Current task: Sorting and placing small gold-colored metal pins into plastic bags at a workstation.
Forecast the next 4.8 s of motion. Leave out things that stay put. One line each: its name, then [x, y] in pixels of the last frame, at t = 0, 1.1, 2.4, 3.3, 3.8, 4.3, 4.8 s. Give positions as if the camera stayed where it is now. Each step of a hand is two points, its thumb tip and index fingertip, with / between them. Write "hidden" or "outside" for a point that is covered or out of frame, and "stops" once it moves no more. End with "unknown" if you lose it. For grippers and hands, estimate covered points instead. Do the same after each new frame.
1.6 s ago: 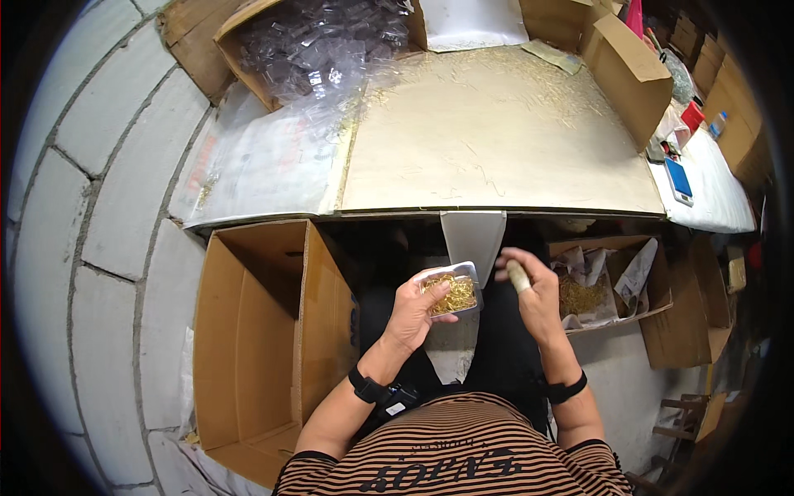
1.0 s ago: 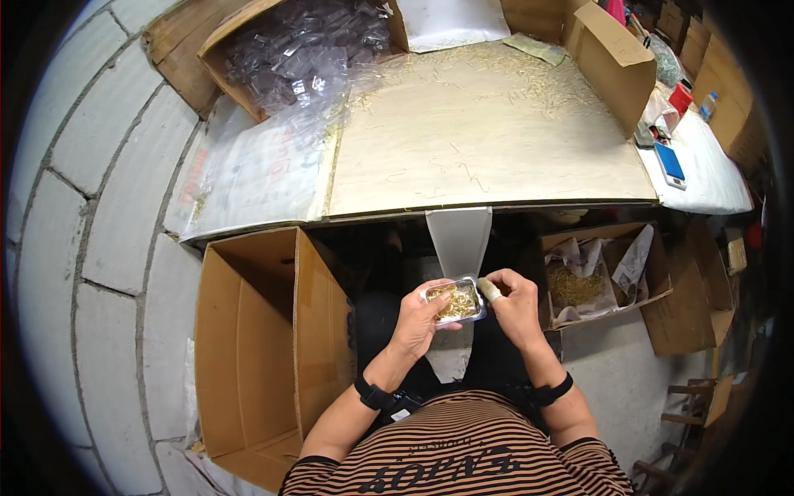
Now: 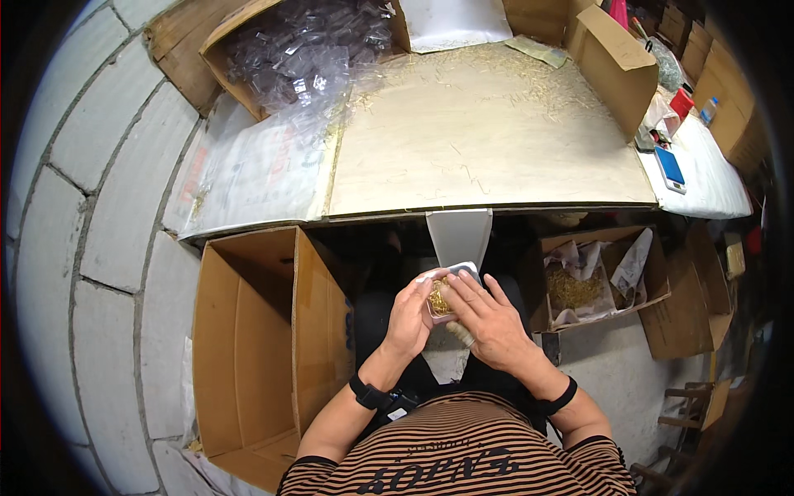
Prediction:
clear plastic box of gold pins: [449, 293] [363, 269] hidden hidden hidden hidden hidden
clear plastic box of gold pins: hidden hidden hidden hidden [311, 162] [427, 313] [461, 305]
bunch of loose gold pins: hidden hidden hidden [489, 172] [473, 166] [434, 197] [463, 295]
left hand: [427, 279]/[446, 272] [318, 251]/[357, 238] [298, 339]/[300, 336] [309, 128]/[302, 126] [317, 153]/[312, 144] [428, 303]/[437, 301] [442, 279]/[462, 279]
right hand: [453, 326]/[446, 291] [356, 272]/[332, 211] [501, 224]/[509, 192] [477, 140]/[488, 118] [475, 150]/[484, 129] [438, 179]/[439, 158] [531, 191]/[530, 165]

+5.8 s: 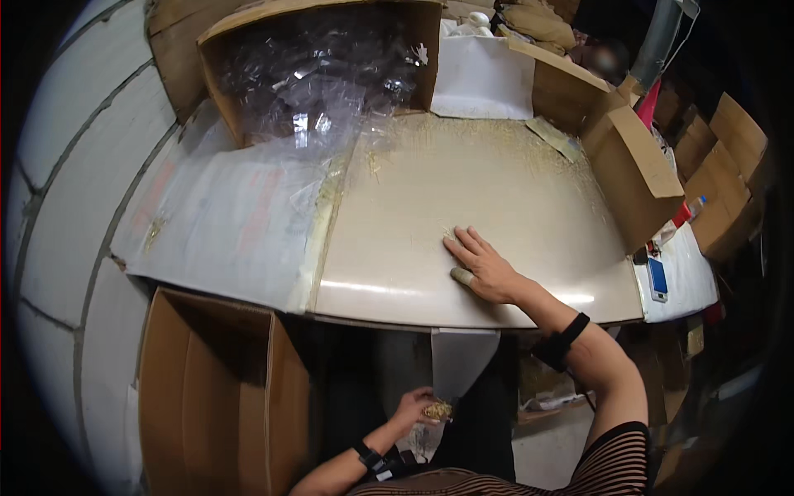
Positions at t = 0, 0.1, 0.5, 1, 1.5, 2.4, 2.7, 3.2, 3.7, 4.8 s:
clear plastic box of gold pins: [437, 410] [433, 411] [439, 412] [440, 406] [439, 425] [455, 436] [448, 428] [448, 418] [452, 417] [468, 425]
left hand: [434, 403]/[440, 396] [427, 400]/[436, 397] [426, 394]/[439, 397] [427, 381]/[443, 384] [426, 400]/[443, 409] [451, 416]/[458, 414] [439, 405]/[450, 405] [438, 404]/[446, 399] [441, 401]/[449, 396] [454, 407]/[469, 404]
right hand: [453, 266]/[447, 238] [467, 275]/[461, 253] [415, 283]/[409, 263] [455, 365]/[449, 342] [473, 427]/[474, 406] [465, 406]/[460, 398] [466, 421]/[468, 413] [489, 405]/[485, 388] [470, 409]/[465, 400] [506, 406]/[493, 392]

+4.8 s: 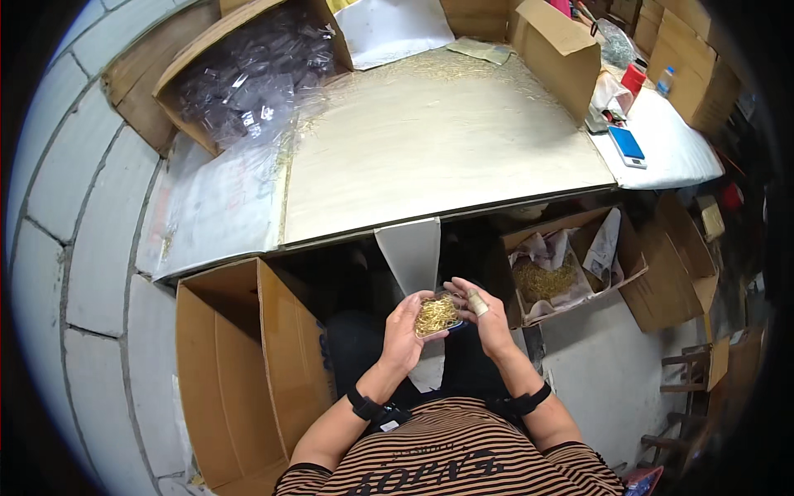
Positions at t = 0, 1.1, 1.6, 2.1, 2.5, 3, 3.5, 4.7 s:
clear plastic box of gold pins: [437, 315] [434, 314] [429, 313] [432, 317] [422, 311] [403, 306] [270, 289] [326, 378]
left hand: [415, 297]/[433, 294] [434, 308]/[434, 296] [408, 297]/[426, 296] [415, 301]/[432, 300] [400, 291]/[419, 290] [373, 286]/[395, 285] [233, 279]/[257, 275] [302, 384]/[300, 383]
right hand: [469, 288]/[455, 279] [443, 307]/[438, 289] [446, 332]/[450, 313] [452, 328]/[448, 315] [445, 321]/[435, 295] [422, 298]/[422, 288] [390, 268]/[386, 242] [417, 254]/[404, 218]

